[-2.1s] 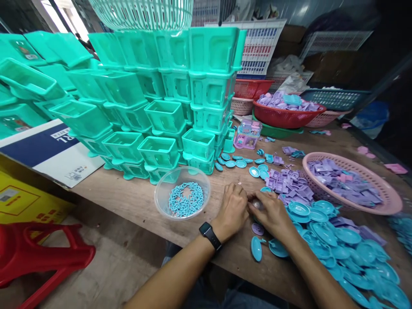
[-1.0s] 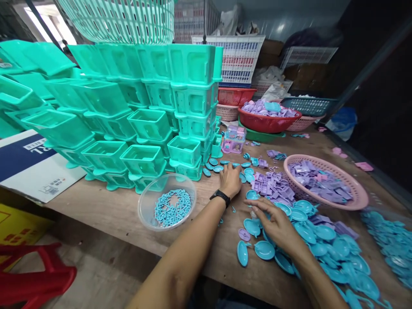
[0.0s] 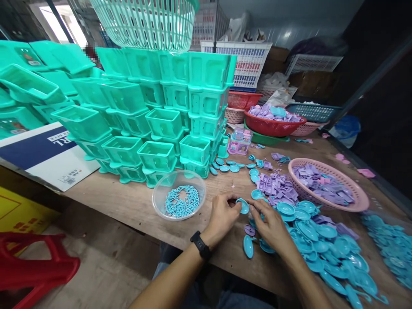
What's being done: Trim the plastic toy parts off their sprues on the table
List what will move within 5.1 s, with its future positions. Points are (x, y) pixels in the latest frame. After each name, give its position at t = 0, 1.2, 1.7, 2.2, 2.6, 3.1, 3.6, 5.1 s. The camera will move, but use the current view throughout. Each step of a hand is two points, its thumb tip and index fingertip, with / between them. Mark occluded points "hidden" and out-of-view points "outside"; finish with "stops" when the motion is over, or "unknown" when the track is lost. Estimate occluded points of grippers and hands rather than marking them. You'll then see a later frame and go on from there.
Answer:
blue oval toy part: (243, 206) (245, 218) (246, 221) hidden hidden hidden hidden hidden
blue oval toy part: (224, 168) (224, 168) (224, 168) (228, 180) (232, 190) (229, 194) (240, 197) hidden
left hand: (240, 204)/(245, 202) (240, 211)/(243, 219) (244, 214)/(247, 222) (224, 182)/(223, 173) (226, 195)/(236, 187) (226, 195)/(229, 194) (238, 200)/(242, 199) (235, 179)/(238, 169)
right hand: (249, 206)/(242, 207) (249, 207)/(246, 207) (250, 212)/(243, 211) (291, 198)/(288, 196) (239, 205)/(238, 208) (246, 200)/(246, 201) (246, 201)/(243, 200) (280, 193)/(275, 196)

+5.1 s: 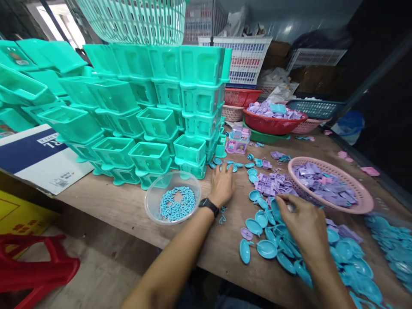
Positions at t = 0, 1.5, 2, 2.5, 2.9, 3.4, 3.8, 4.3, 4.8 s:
blue oval toy part: hidden (241, 205) (242, 206) (242, 209) (240, 208) (238, 205) (239, 205) (251, 204) (263, 204)
left hand: (233, 181)/(235, 171) (241, 207)/(245, 207) (243, 209)/(247, 209) (240, 208)/(244, 209) (238, 207)/(242, 208) (237, 207)/(242, 210) (236, 207)/(241, 209) (236, 211)/(239, 217) (257, 190)/(254, 189)
right hand: (278, 196)/(273, 199) (247, 206)/(244, 206) (249, 206)/(245, 202) (248, 205)/(246, 202) (248, 206)/(248, 203) (242, 209)/(241, 208) (242, 207)/(245, 209) (243, 209)/(246, 215) (271, 197)/(269, 198)

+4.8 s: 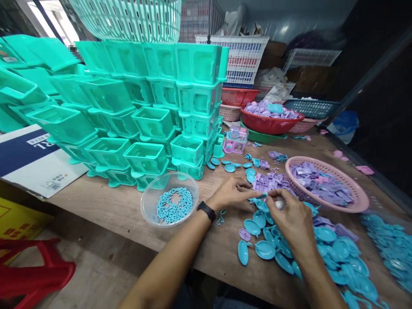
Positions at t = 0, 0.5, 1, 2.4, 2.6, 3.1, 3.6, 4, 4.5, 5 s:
blue oval toy part: (230, 168) (232, 179) (222, 191) (238, 217) (234, 217) (252, 210) hidden hidden hidden hidden
blue oval toy part: hidden hidden hidden hidden hidden hidden hidden (231, 184) (228, 198) (234, 203)
left hand: (254, 190)/(252, 189) (226, 178)/(230, 175) (220, 193)/(224, 184) (233, 210)/(232, 220) (231, 213)/(228, 220) (246, 198)/(244, 203) (243, 179)/(247, 178) (225, 185)/(228, 183) (227, 195)/(226, 195) (232, 203)/(236, 202)
right hand: (268, 197)/(267, 198) (235, 210)/(230, 210) (234, 208)/(229, 204) (243, 206)/(240, 206) (240, 208)/(235, 207) (258, 204)/(253, 203) (277, 201)/(273, 194) (224, 219)/(223, 222) (237, 208)/(237, 212) (241, 205)/(241, 209)

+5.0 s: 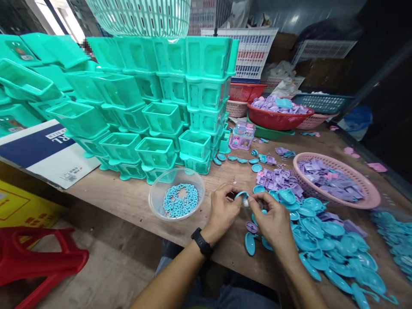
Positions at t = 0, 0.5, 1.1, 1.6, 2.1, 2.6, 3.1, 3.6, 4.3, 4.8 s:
blue oval toy part: (241, 196) (240, 193) (255, 193) hidden hidden hidden hidden hidden hidden hidden
blue oval toy part: hidden hidden hidden hidden (225, 192) (222, 199) (232, 204) (233, 202) (232, 199) (239, 196)
left hand: (240, 196)/(244, 195) (240, 194)/(246, 191) (257, 192)/(260, 189) (253, 168)/(255, 167) (220, 190)/(224, 192) (220, 197)/(221, 199) (230, 201)/(232, 201) (232, 202)/(234, 204) (232, 201)/(235, 205) (240, 200)/(242, 204)
right hand: (249, 198)/(249, 202) (249, 198)/(248, 203) (262, 195)/(260, 200) (277, 206)/(274, 212) (233, 214)/(233, 218) (231, 218)/(229, 219) (241, 203)/(241, 201) (244, 201)/(243, 202) (237, 199)/(237, 201) (244, 194)/(243, 198)

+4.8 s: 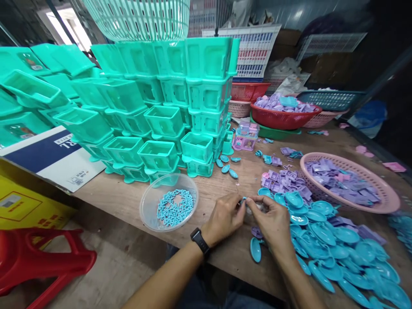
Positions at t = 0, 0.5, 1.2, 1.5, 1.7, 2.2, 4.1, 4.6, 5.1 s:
blue oval toy part: (233, 173) hidden hidden hidden (229, 185) (242, 199) hidden hidden hidden
left hand: (244, 204)/(246, 208) (233, 177)/(235, 180) (227, 178)/(228, 172) (227, 183)/(229, 185) (225, 187)/(229, 185) (240, 194)/(242, 191) unknown
right hand: (248, 198)/(247, 202) (264, 198)/(259, 195) (243, 207)/(236, 205) (250, 206)/(246, 206) (252, 204)/(251, 205) (250, 197)/(248, 201) (202, 194)/(200, 193) (174, 201)/(172, 206) (229, 186)/(224, 188)

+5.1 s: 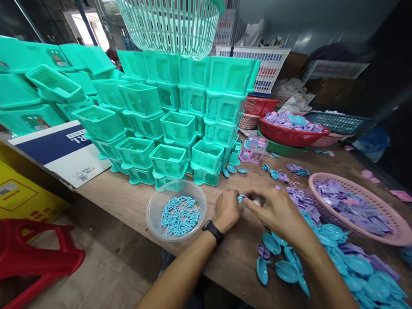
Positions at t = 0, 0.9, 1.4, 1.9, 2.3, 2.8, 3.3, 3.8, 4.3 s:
blue oval toy part: (243, 200) (240, 216) (239, 211) (246, 215) (246, 214) (262, 213) hidden hidden hidden
blue oval toy part: (226, 173) (226, 173) (226, 173) (226, 173) (226, 173) (226, 173) (231, 181) (240, 202) (246, 205)
pinch of small blue plastic hooks: (241, 198) hidden hidden hidden hidden hidden (241, 221) (241, 221) hidden
right hand: (242, 201)/(236, 202) (252, 211)/(254, 211) (253, 219)/(253, 217) (256, 215)/(254, 214) (257, 215)/(253, 216) (269, 211)/(264, 210) (276, 214)/(271, 211) (254, 219)/(249, 221) (258, 207)/(256, 207)

